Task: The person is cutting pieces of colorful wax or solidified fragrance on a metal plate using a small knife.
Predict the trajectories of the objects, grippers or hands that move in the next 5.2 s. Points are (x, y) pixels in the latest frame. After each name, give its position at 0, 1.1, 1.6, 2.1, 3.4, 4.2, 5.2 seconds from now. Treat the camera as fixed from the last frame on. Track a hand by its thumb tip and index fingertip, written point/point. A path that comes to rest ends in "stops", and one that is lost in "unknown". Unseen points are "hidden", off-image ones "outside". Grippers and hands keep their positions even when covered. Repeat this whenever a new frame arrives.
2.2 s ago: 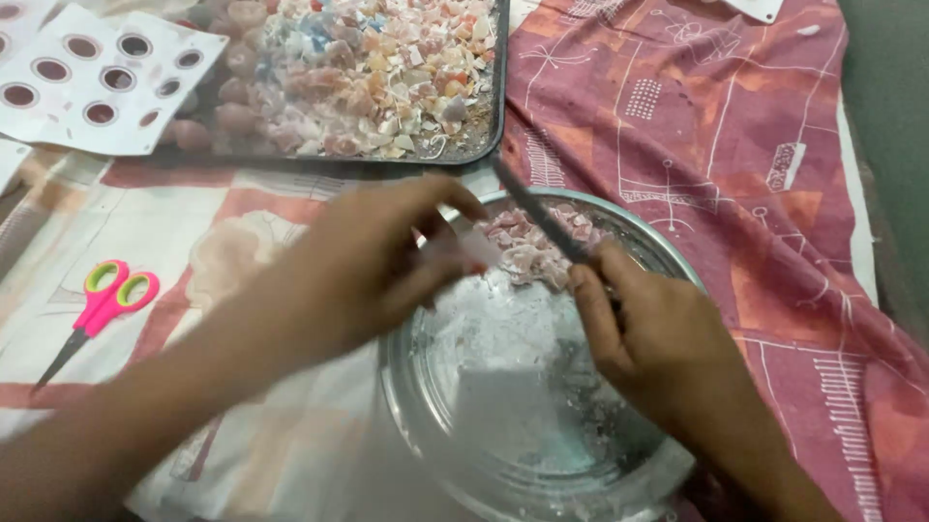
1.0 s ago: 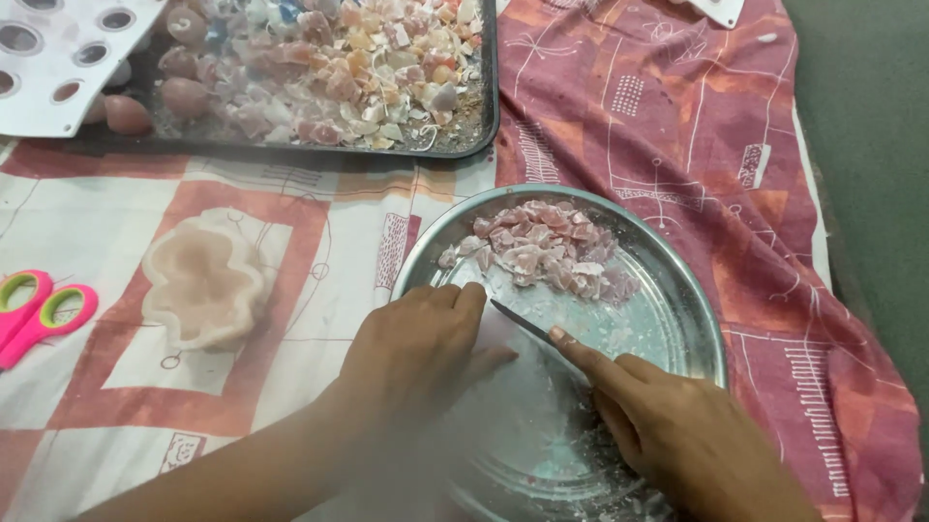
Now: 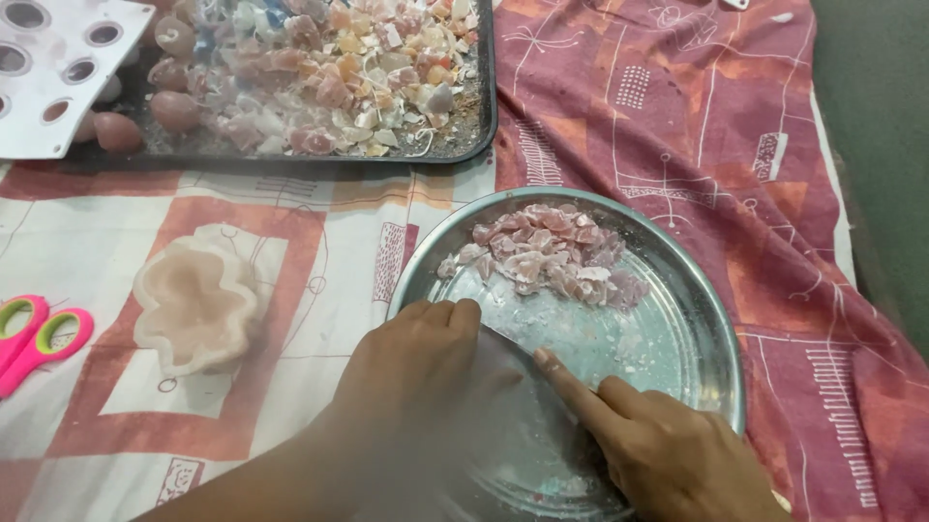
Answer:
small knife: (523, 352) (522, 333) (521, 336) (541, 325) (507, 335) (548, 318) (516, 333)
flat pale pink wax piece: (491, 352) (500, 344) (492, 340) (493, 336) (485, 331) (487, 340) (480, 331)
left hand: (513, 374)/(462, 343) (504, 396)/(465, 326) (499, 374)/(462, 318) (499, 370)/(465, 316) (493, 351)/(463, 313) (479, 359)/(476, 318) (490, 356)/(468, 316)
right hand: (608, 423)/(556, 362) (610, 409)/(559, 336) (616, 418)/(542, 344) (614, 415)/(565, 329) (598, 417)/(526, 333) (605, 388)/(563, 310) (615, 417)/(549, 337)

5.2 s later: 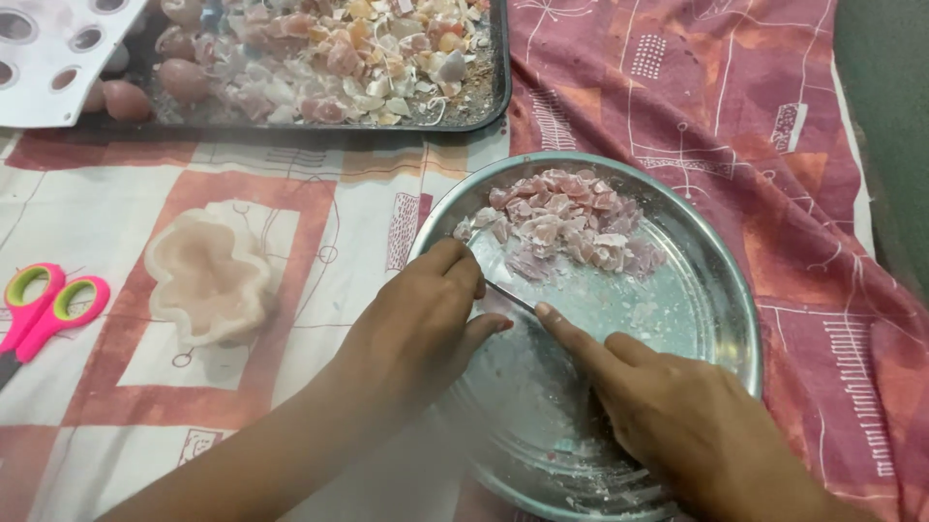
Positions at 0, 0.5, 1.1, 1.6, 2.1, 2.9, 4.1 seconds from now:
small knife: (524, 306) (527, 289) (514, 313) (538, 305) (522, 325) (550, 300) (528, 320)
left hand: (500, 327)/(478, 288) (493, 321)/(465, 296) (495, 318)/(473, 278) (485, 319)/(482, 281) (480, 344)/(489, 265) (546, 405)/(463, 242) (535, 374)/(443, 239)
right hand: (623, 388)/(557, 309) (610, 362)/(554, 288) (613, 396)/(548, 323) (606, 379)/(548, 293) (617, 411)/(559, 328) (638, 398)/(587, 323) (610, 379)/(553, 305)

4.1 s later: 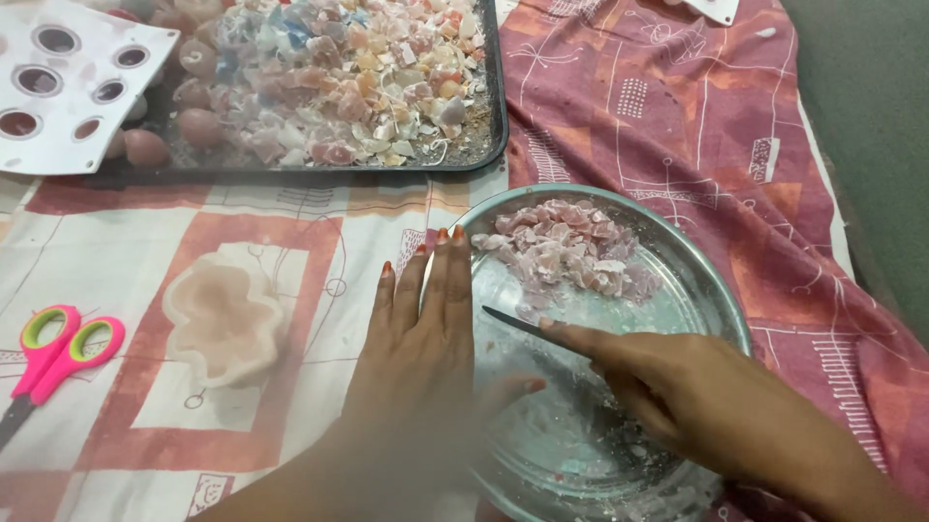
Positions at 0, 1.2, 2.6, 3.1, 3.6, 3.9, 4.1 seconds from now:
small knife: (528, 328) (504, 312) (484, 313) (482, 315) (478, 317) stops
left hand: (538, 380)/(446, 249) (443, 283)/(386, 198) (196, 100)/(154, 84) (229, 130)/(211, 97) (202, 110)/(193, 102) (214, 107)/(206, 104) (209, 104)/(197, 93)
right hand: (611, 384)/(552, 313) (569, 372)/(517, 301) (544, 396)/(500, 305) (543, 396)/(498, 307) (542, 379)/(496, 308) stops

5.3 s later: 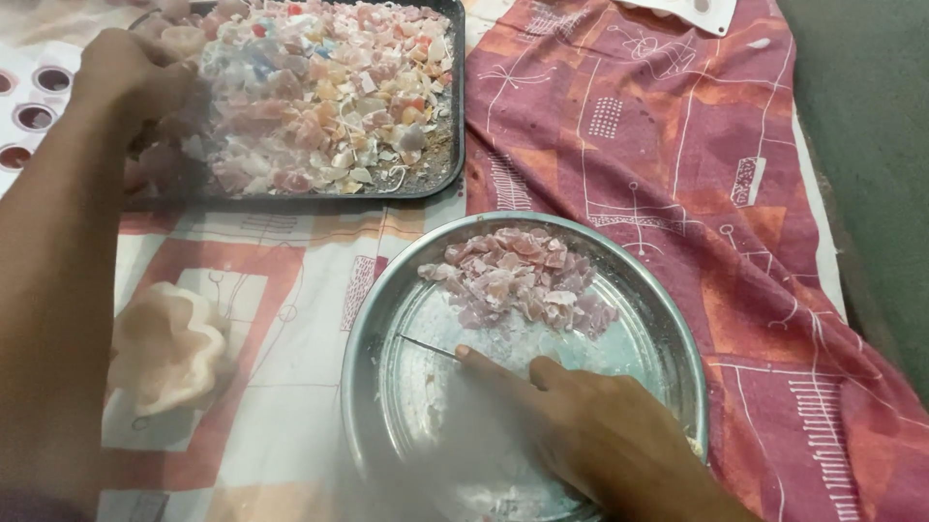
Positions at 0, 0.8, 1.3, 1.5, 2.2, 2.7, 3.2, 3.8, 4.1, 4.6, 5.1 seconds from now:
small knife: (444, 352) (450, 356) (480, 339) (467, 355) (458, 357) (458, 359) (460, 359) (486, 333) (501, 327) (565, 325) (588, 443)
curved translucent wax piece: hidden (202, 44) (475, 440) (498, 443) (498, 443) (498, 443) (498, 443) (498, 443) (498, 443) (516, 448) (490, 422)
small pink wax chunk: hidden hidden hidden hidden hidden hidden (206, 83) (390, 331) (474, 414) (498, 424) (480, 406)
left hand: (189, 73)/(183, 76) (196, 64)/(196, 55) (473, 390)/(473, 385) (300, 176)/(293, 165) (225, 96)/(223, 81) (230, 103)/(222, 85) (205, 80)/(200, 77) (382, 343)/(399, 336) (449, 425)/(455, 412) (498, 470)/(498, 416) (498, 436)/(470, 384)
right hand: (517, 418)/(471, 346) (526, 419)/(471, 345) (534, 423)/(492, 326) (535, 424)/(491, 342) (537, 410)/(481, 344) (532, 413)/(486, 349) (527, 416)/(489, 349) (539, 413)/(501, 332) (558, 390)/(523, 326) (633, 403)/(600, 331) outside/(627, 440)

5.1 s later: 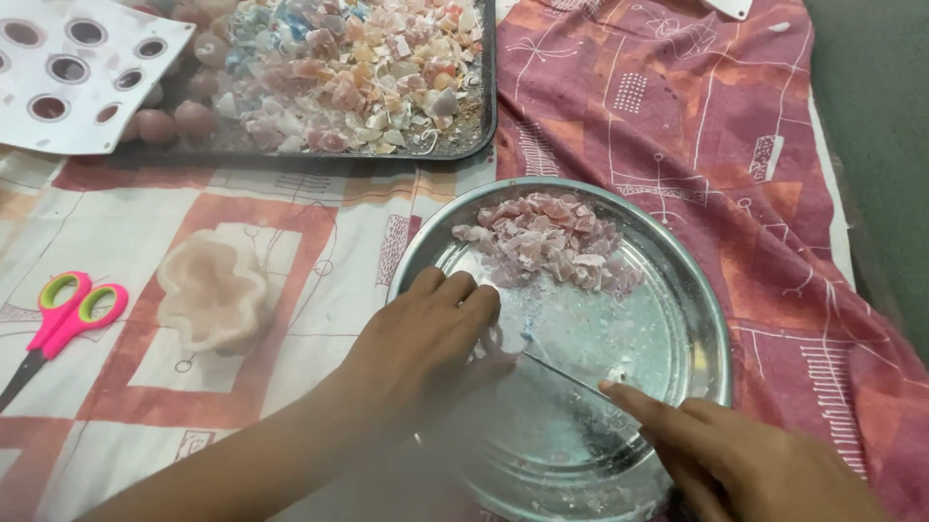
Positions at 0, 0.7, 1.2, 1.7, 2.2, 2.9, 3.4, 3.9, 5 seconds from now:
small knife: (584, 386) (586, 335) (614, 339) (603, 366) (574, 367) (570, 371) (582, 386) (582, 367) (572, 356)
small pink wax chunk: (489, 341) hidden hidden (491, 317) (505, 336) (512, 347) (513, 349) (513, 341) (509, 326)
left hand: (505, 368)/(481, 320) (491, 359)/(495, 341) (501, 376)/(495, 358) (484, 429)/(486, 404) (496, 386)/(491, 375) (505, 367)/(490, 364) (504, 363)/(495, 356) (509, 362)/(491, 350) (475, 338)/(483, 330)
right hand: (671, 458)/(620, 383) (641, 414)/(615, 341) (670, 433)/(653, 356) (679, 459)/(643, 385) (658, 448)/(606, 369) (652, 449)/(615, 370) (659, 464)/(617, 396) (666, 451)/(624, 376) (654, 434)/(609, 362)

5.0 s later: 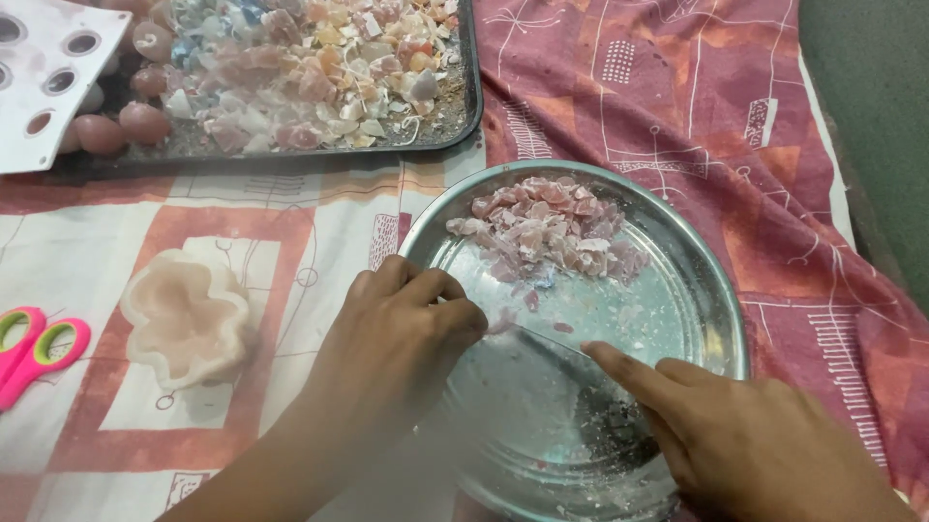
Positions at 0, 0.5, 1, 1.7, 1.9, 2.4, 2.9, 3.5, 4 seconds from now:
small knife: (565, 347) (558, 342) (552, 348) (539, 358) (535, 355) (545, 352) (555, 326) (535, 348) (525, 342)
small pink wax chunk: (499, 326) (497, 334) (497, 331) (471, 324) (469, 327) (480, 342) hidden hidden hidden
left hand: (464, 341)/(472, 331) (484, 338)/(469, 331) (492, 346)/(477, 342) (496, 348)/(473, 325) (492, 349)/(469, 301) (469, 314)/(457, 270) (453, 317)/(437, 287) (461, 346)/(440, 327) (458, 363)/(441, 312)
right hand: (654, 420)/(603, 350) (644, 420)/(598, 347) (632, 424)/(589, 348) (617, 428)/(577, 357) (612, 428)/(573, 361) (627, 430)/(583, 353) (618, 393)/(577, 325) (589, 401)/(579, 365) (604, 395)/(579, 362)

